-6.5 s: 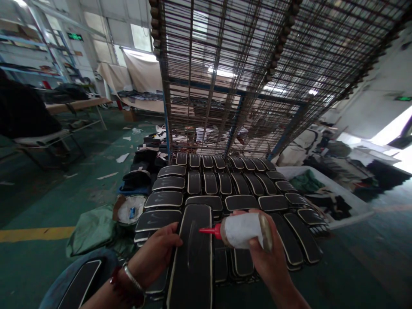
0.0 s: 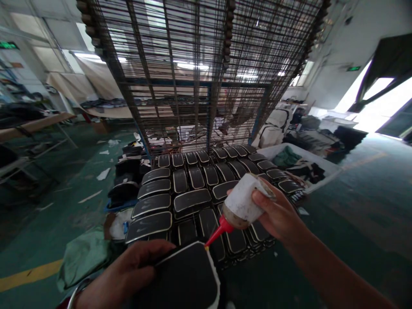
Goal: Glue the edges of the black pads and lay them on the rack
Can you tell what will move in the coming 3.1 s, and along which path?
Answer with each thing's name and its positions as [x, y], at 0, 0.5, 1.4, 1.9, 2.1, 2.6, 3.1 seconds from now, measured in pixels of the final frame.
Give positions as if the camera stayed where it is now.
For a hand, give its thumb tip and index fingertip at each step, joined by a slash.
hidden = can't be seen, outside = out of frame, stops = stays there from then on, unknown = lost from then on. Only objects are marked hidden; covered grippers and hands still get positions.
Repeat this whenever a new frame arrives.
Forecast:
glue bottle with red nozzle: [244, 203] [246, 212] [236, 212] [223, 232] [220, 241] [215, 248] [239, 219]
black pad with white edge: [179, 282] [168, 273] [160, 261] [155, 267] [153, 266] [151, 248] hidden
left hand: [164, 276]/[186, 257] [155, 262]/[172, 241] [154, 252]/[160, 230] [153, 245]/[158, 226] [151, 240]/[155, 222] [144, 227]/[145, 213] unknown
right hand: [254, 192]/[245, 179] [260, 200]/[249, 184] [249, 201]/[244, 198] [236, 221]/[232, 209] [233, 231]/[228, 214] [229, 243]/[224, 218] [253, 220]/[249, 199]

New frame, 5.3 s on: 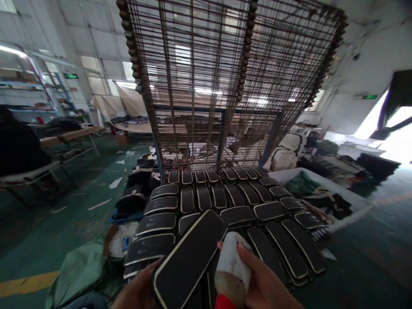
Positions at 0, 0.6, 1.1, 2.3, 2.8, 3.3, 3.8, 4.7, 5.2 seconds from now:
glue bottle with red nozzle: [232, 271] [243, 242] [243, 220] [253, 232] [244, 244] [235, 264] [232, 281] [228, 270] [218, 233]
black pad with white edge: hidden [174, 269] [173, 297] [172, 278] [169, 281] [163, 290] [160, 286] [161, 266] [182, 293]
right hand: [237, 245]/[223, 247] [249, 220]/[235, 217] [256, 211]/[246, 197] [266, 221]/[259, 214] [258, 234]/[251, 224] [251, 254]/[242, 235] [251, 280]/[239, 246] [245, 255]/[233, 250] [225, 227]/[227, 215]

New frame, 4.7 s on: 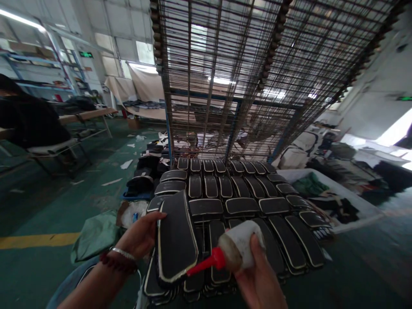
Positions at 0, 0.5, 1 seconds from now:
glue bottle with red nozzle: [238, 247] [232, 215] [241, 219]
black pad with white edge: [176, 236] [196, 260] [192, 256]
left hand: [170, 219]/[173, 213] [192, 238]/[194, 228] [187, 236]/[191, 226]
right hand: [255, 236]/[243, 232] [239, 209]/[240, 201] [248, 223]/[251, 201]

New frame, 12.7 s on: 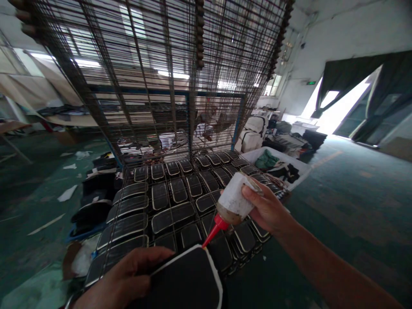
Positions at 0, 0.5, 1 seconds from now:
glue bottle with red nozzle: [235, 201] [241, 209] [246, 200]
black pad with white edge: [182, 283] [171, 283] [167, 262]
left hand: [150, 286]/[176, 257] [146, 285]/[172, 254] [149, 270]/[164, 239]
right hand: [243, 187]/[237, 185] [248, 195]/[240, 188] [254, 187]/[248, 187]

